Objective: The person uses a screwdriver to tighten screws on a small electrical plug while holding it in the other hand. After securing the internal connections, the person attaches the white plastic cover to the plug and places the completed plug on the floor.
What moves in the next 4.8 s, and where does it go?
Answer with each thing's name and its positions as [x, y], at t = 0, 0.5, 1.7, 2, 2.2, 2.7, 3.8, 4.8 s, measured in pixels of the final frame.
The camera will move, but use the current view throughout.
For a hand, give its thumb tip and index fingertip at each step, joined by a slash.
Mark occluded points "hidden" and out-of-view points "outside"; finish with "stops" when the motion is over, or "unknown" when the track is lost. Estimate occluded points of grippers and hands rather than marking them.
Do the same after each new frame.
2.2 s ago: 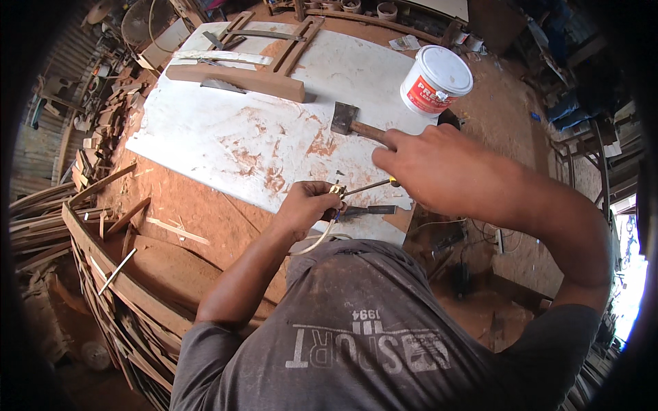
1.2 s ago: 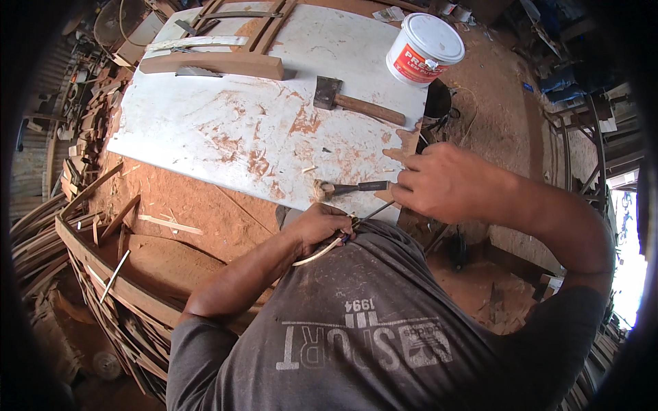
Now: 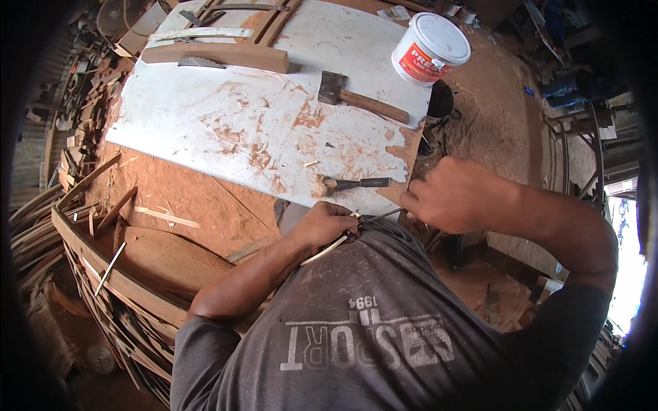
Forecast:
electrical plug with white cord: [355, 218] [354, 217] [302, 162] [261, 138] [253, 137] [240, 142] [269, 127] [298, 119]
yellow-handled screwdriver: [397, 211] [397, 208] [391, 145] [356, 135] stops
left hand: [356, 225]/[356, 231] [356, 223]/[356, 230] [303, 170]/[308, 161] [263, 144]/[264, 135] [256, 143]/[257, 133] [231, 150]/[238, 125] [264, 144]/[253, 111] [298, 139]/[284, 106]
right hand: [428, 212]/[426, 200] [424, 211]/[424, 198] [406, 156]/[399, 152] [363, 149]/[361, 133] [356, 146]/[354, 129] [328, 148]/[326, 140] [319, 153]/[315, 168] [322, 152]/[317, 154]

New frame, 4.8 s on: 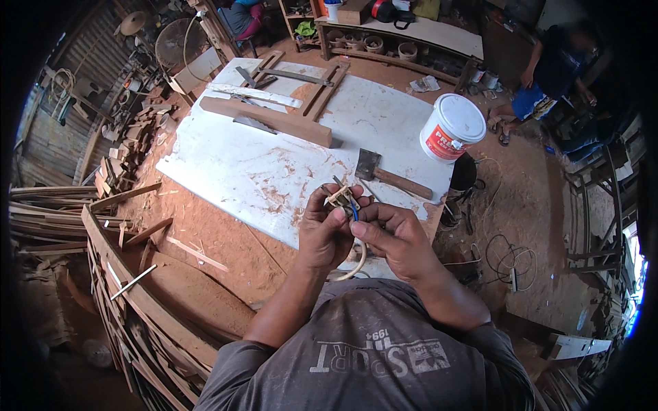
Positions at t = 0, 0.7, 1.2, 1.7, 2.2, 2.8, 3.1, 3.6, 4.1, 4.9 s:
electrical plug with white cord: [341, 198] [342, 179] [296, 187] [287, 197] [308, 196] [326, 182] [332, 178] [339, 181] [338, 186] [350, 203]
left hand: [340, 213]/[332, 186] [345, 191]/[335, 171] [299, 197]/[296, 183] [288, 208]/[283, 190] [317, 212]/[301, 183] [329, 196]/[317, 172] [329, 190]/[320, 169] [341, 197]/[328, 174] [345, 194]/[327, 179] [358, 213]/[338, 198]
right hand: [358, 225]/[353, 226] [353, 206]/[355, 204] [342, 203]/[344, 208] [336, 217]/[336, 214] [353, 218]/[353, 214] [338, 215]/[348, 195] [350, 204]/[355, 191] [360, 205]/[363, 194] [378, 207]/[366, 188] [379, 221]/[387, 193]

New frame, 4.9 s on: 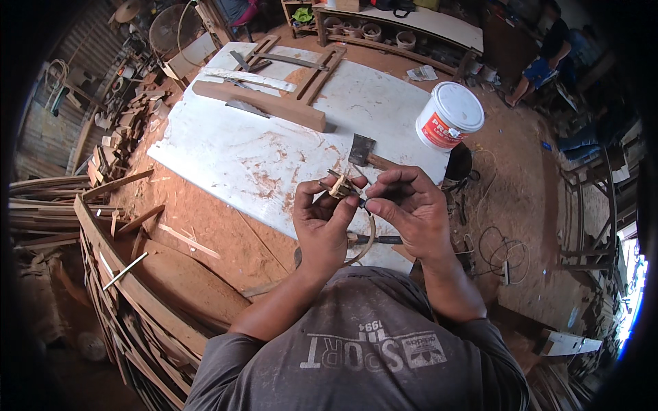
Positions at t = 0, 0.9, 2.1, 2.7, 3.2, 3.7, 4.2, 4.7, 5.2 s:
electrical plug with white cord: [342, 187] [355, 203] [351, 189] [343, 186] [345, 188] [287, 180] [307, 183] [336, 185] [343, 187]
left hand: [350, 198]/[330, 182] [356, 214]/[342, 200] [351, 207]/[341, 191] [340, 205]/[324, 187] [341, 208]/[327, 188] [292, 194]/[276, 178] [309, 201]/[288, 178] [340, 206]/[322, 182] [345, 213]/[331, 184]
right hand: [372, 207]/[382, 177] [376, 202]/[381, 187] [364, 183]/[377, 185] [364, 213]/[366, 186] [362, 211]/[363, 185] [349, 199]/[349, 193] [351, 185]/[348, 175] [365, 213]/[357, 192] [373, 213]/[361, 196]

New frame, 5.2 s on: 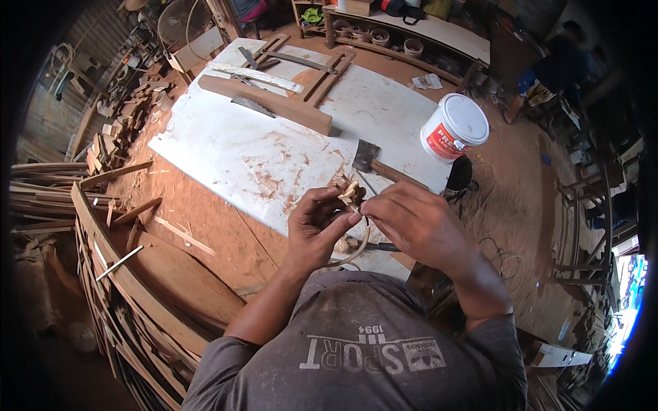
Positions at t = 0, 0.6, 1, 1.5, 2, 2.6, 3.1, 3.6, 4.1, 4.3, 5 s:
electrical plug with white cord: [352, 194] [356, 198] [357, 191] [327, 194] [327, 192] [332, 187] [332, 187] [330, 186] [342, 191] [346, 193] [341, 188]
yellow-handled screwdriver: [367, 184] [367, 184] [367, 184] [386, 193] [421, 224] [382, 201] [388, 193] [385, 192] [389, 190] [397, 191] [398, 197]
left hand: [351, 220]/[339, 190] [352, 217]/[348, 191] [353, 205]/[349, 181] [326, 209]/[320, 178] [325, 212]/[316, 174] [333, 207]/[318, 171] [333, 213]/[318, 171] [330, 212]/[315, 170] [342, 214]/[327, 175] [345, 217]/[329, 177] [342, 210]/[322, 169]
right hand: [380, 222]/[371, 206] [374, 223]/[374, 209] [379, 198]/[382, 192] [392, 204]/[393, 198] [447, 239]/[439, 223] [355, 224]/[350, 224] [363, 218]/[354, 217] [360, 216]/[350, 215] [366, 212]/[356, 213] [368, 212]/[359, 215] [365, 224]/[356, 214]

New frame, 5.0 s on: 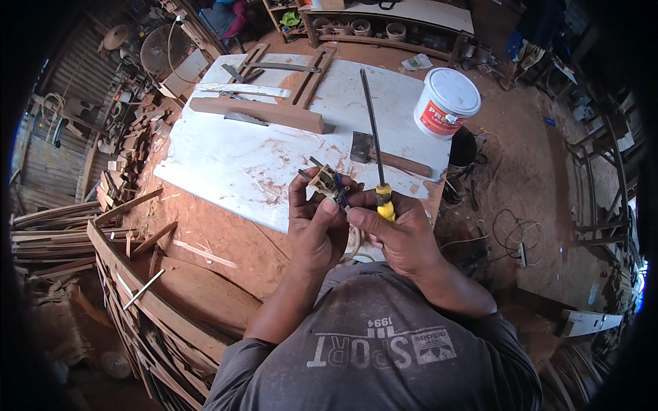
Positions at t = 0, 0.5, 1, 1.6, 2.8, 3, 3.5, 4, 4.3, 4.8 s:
electrical plug with white cord: [327, 182] [337, 183] [342, 179] [348, 185] [358, 176] [357, 173] [353, 174] [362, 182] [345, 177] [340, 174]
yellow-handled screwdriver: [381, 181] [396, 171] [399, 168] [385, 178] [388, 167] [391, 167] [394, 172] [389, 171] [397, 177] [391, 178]
left hand: [331, 203]/[307, 167] [336, 208]/[323, 170] [342, 197]/[326, 172] [352, 207]/[334, 179] [358, 195]/[347, 171] [358, 192]/[347, 170] [353, 189]/[340, 167] [359, 203]/[348, 182] [347, 193]/[329, 173] [338, 192]/[327, 165]
right hand: [356, 214]/[349, 205] [361, 205]/[361, 203] [364, 200]/[368, 194] [365, 203]/[370, 196] [373, 194]/[378, 185] [374, 193]/[374, 182] [376, 193]/[379, 186] [380, 194]/[386, 188] [384, 196]/[388, 194] [372, 204]/[371, 203]

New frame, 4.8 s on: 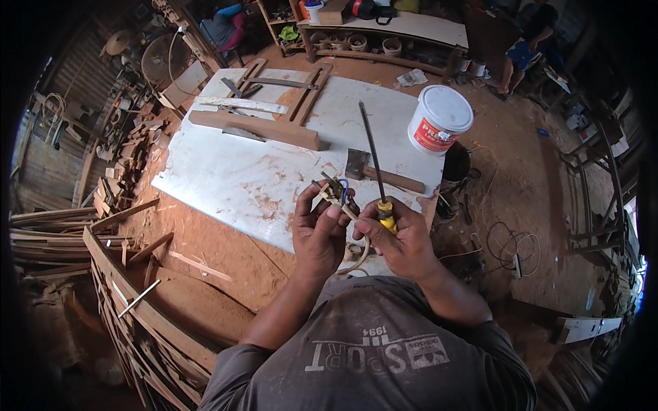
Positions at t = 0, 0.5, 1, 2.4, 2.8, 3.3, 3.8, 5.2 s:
electrical plug with white cord: [334, 192] [338, 194] [340, 198] [339, 195] [327, 193] [331, 190] [334, 199] [380, 217]
yellow-handled screwdriver: [382, 196] [386, 195] [386, 201] [409, 210] [343, 240] [322, 229] [312, 224] [401, 230]
left hand: [332, 210]/[322, 184] [343, 216]/[321, 185] [350, 217]/[325, 188] [350, 219]/[327, 189] [330, 210]/[313, 185] [334, 208]/[319, 184] [333, 217]/[321, 190] [381, 241]/[370, 211]
right hand: [364, 222]/[364, 220] [364, 216]/[367, 213] [369, 222]/[373, 216] [372, 232]/[372, 220] [354, 239]/[359, 212] [350, 232]/[349, 214] [347, 236]/[348, 215] [399, 243]/[399, 225]

